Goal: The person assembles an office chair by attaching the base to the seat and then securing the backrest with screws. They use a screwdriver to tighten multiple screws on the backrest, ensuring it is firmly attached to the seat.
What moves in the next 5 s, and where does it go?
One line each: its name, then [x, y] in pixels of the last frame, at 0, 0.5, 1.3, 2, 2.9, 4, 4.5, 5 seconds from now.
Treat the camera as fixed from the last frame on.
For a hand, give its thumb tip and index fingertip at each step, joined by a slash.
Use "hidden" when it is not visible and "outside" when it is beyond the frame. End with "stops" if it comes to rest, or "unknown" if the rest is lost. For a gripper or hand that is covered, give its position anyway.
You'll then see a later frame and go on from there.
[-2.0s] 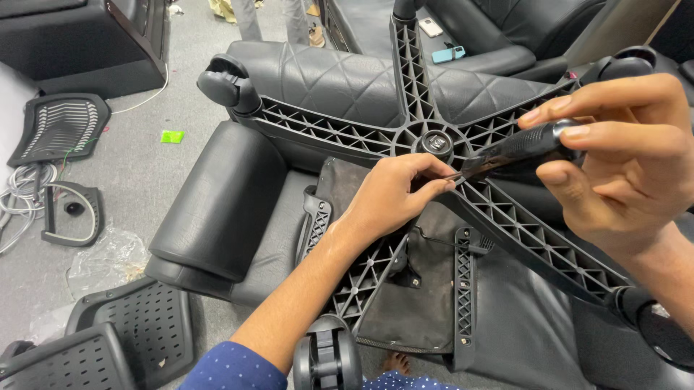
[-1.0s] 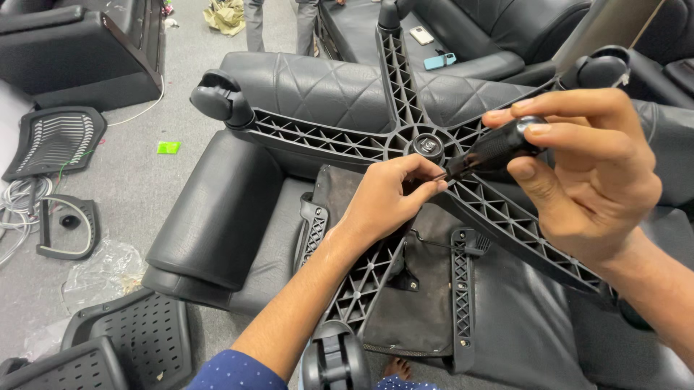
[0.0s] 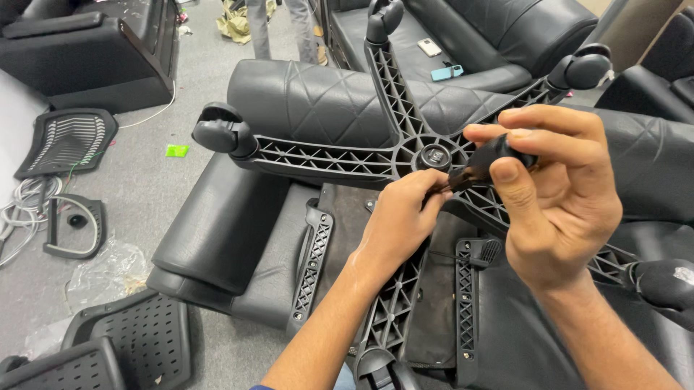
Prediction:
black-handled screwdriver: [486, 163] [477, 151] [465, 155] [470, 159] [471, 159] [480, 150] [479, 147] [489, 118]
black office chair seat with armrests and wheeled base: [418, 200] [422, 195] [422, 193] [422, 193] [421, 194] [418, 195] [405, 189] [394, 183]
left hand: [448, 194]/[447, 181] [450, 188]/[447, 179] [457, 191]/[454, 178] [455, 191]/[452, 178] [451, 189]/[456, 176] [455, 188]/[454, 173] [444, 176]/[441, 163] [446, 174]/[448, 153]
right hand: [500, 166]/[517, 140] [489, 161]/[502, 126] [492, 158]/[495, 130] [469, 162]/[489, 128] [470, 160]/[496, 127] [477, 159]/[501, 122] [441, 161]/[484, 98] [459, 124]/[465, 100]

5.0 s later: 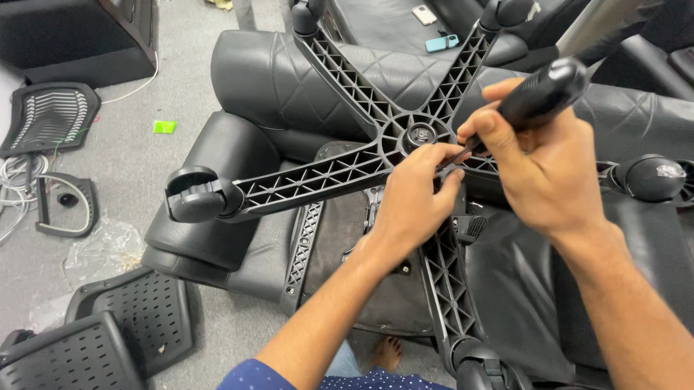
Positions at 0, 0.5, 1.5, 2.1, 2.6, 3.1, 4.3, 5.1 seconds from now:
black-handled screwdriver: [512, 114] [464, 39] [431, 70] [434, 82] [602, 14] [507, 146] [480, 163] [460, 186]
black office chair seat with armrests and wheeled base: [407, 182] [416, 199] [419, 187] [433, 190] [435, 181] [420, 173] [409, 172] [401, 173]
left hand: [461, 172]/[462, 151] [437, 145]/[436, 152] [422, 157]/[424, 152] [434, 164]/[428, 165] [421, 157]/[398, 155] [399, 147]/[367, 164] [381, 142]/[363, 166] [368, 149]/[357, 158]
right hand: [481, 119]/[484, 95] [439, 17]/[443, 16] [452, 49]/[431, 59] [459, 43]/[416, 71] outside [472, 156]/[480, 157] [450, 171]/[448, 180] [430, 197]/[434, 190]

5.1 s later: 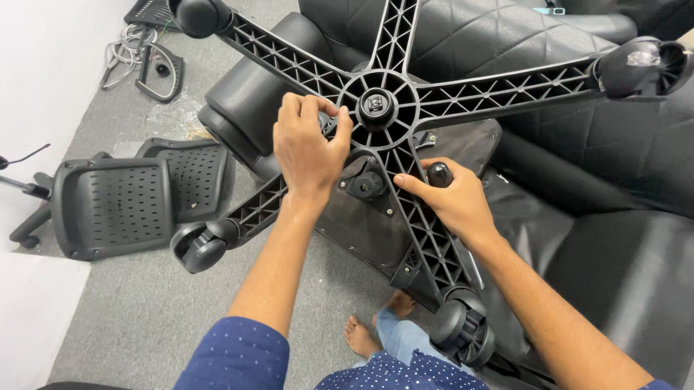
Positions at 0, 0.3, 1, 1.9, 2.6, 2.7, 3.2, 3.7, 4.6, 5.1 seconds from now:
black-handled screwdriver: [442, 180] [428, 188] [389, 227] [463, 217] [428, 199] [428, 202] [412, 242] [411, 308] [333, 377] outside
black office chair seat with armrests and wheeled base: [377, 146] [377, 138] [370, 168] [350, 207] [331, 288] [333, 295] [318, 339] [313, 366] [269, 386] [261, 387]
left hand: [343, 110]/[329, 117] [404, 164]/[382, 183] [357, 159]/[335, 174] [284, 246]/[248, 250] [273, 383]/outside outside outside outside outside outside
right hand: [401, 181]/[417, 174] [399, 180]/[409, 167] [359, 233]/[374, 203] [430, 222]/[435, 216] [415, 224]/[430, 195] [415, 234]/[428, 208] [393, 278]/[416, 257] [382, 341]/[393, 286] outside/[314, 346] outside/[293, 387]

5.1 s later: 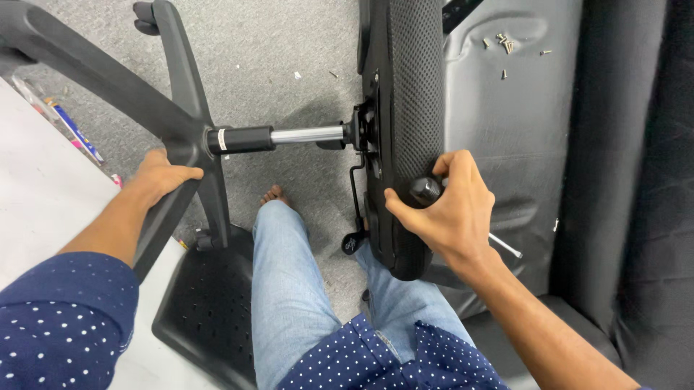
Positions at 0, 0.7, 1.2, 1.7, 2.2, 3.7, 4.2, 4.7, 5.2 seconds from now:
black-handled screwdriver: [442, 204] [446, 218] [476, 257] [445, 302] [447, 301] [384, 208] [359, 187] [429, 135] [456, 147]
black office chair seat with armrests and wheeled base: [358, 132] [380, 141] [338, 167] [352, 194] [351, 178] [293, 172] [248, 179] [264, 152] [268, 149]
left hand: [201, 172]/[172, 157] [253, 169]/[220, 146] [352, 181]/[339, 179] [407, 265]/[393, 229] [419, 290]/[406, 285] [306, 156]/[287, 174] [297, 226]/[358, 243] [204, 206]/[262, 219] [166, 221]/[233, 228]
right hand: [392, 191]/[442, 171] [392, 205]/[439, 193] [432, 258]/[442, 239] [434, 335]/[430, 315] [442, 325]/[430, 312] [316, 255]/[340, 218] [288, 220]/[328, 200] [402, 151]/[421, 145] [418, 130]/[437, 130]

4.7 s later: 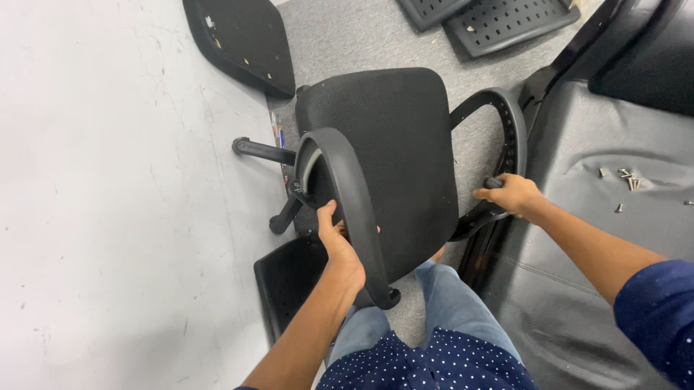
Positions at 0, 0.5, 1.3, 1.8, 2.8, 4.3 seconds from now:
black-handled screwdriver: [501, 186] [525, 203] [534, 179] [551, 176] [517, 68] [273, 297]
black office chair seat with armrests and wheeled base: [374, 173] [371, 173] [372, 166] [371, 156] [380, 132] [272, 241]
black perforated chair backrest: [291, 287] [291, 287] [291, 287] [291, 287] [291, 287] [210, 355]
left hand: [332, 200]/[364, 218] [304, 205]/[340, 221] [286, 205]/[330, 218] [242, 178]/[271, 193] [286, 174]/[262, 184] [252, 366]/[237, 372]
right hand: [475, 195]/[492, 193] [491, 181]/[509, 184] [503, 164]/[514, 163] [510, 165]/[534, 158] [496, 85]/[514, 60] [273, 317]/[275, 303]

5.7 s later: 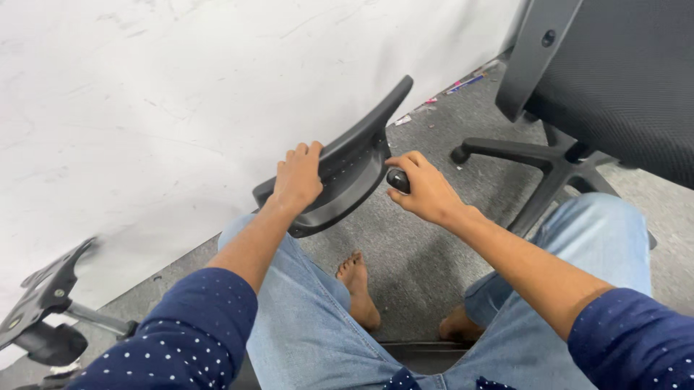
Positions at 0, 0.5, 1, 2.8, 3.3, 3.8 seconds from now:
black-handled screwdriver: [404, 183] [400, 158] [479, 125] hidden outside outside
black perforated chair backrest: [342, 168] [342, 190] [376, 235] hidden hidden hidden
left hand: [316, 181]/[316, 151] [308, 210]/[298, 187] [300, 204]/[269, 189] unknown
right hand: [386, 192]/[384, 162] [376, 169]/[364, 150] [405, 153]/[400, 107] unknown

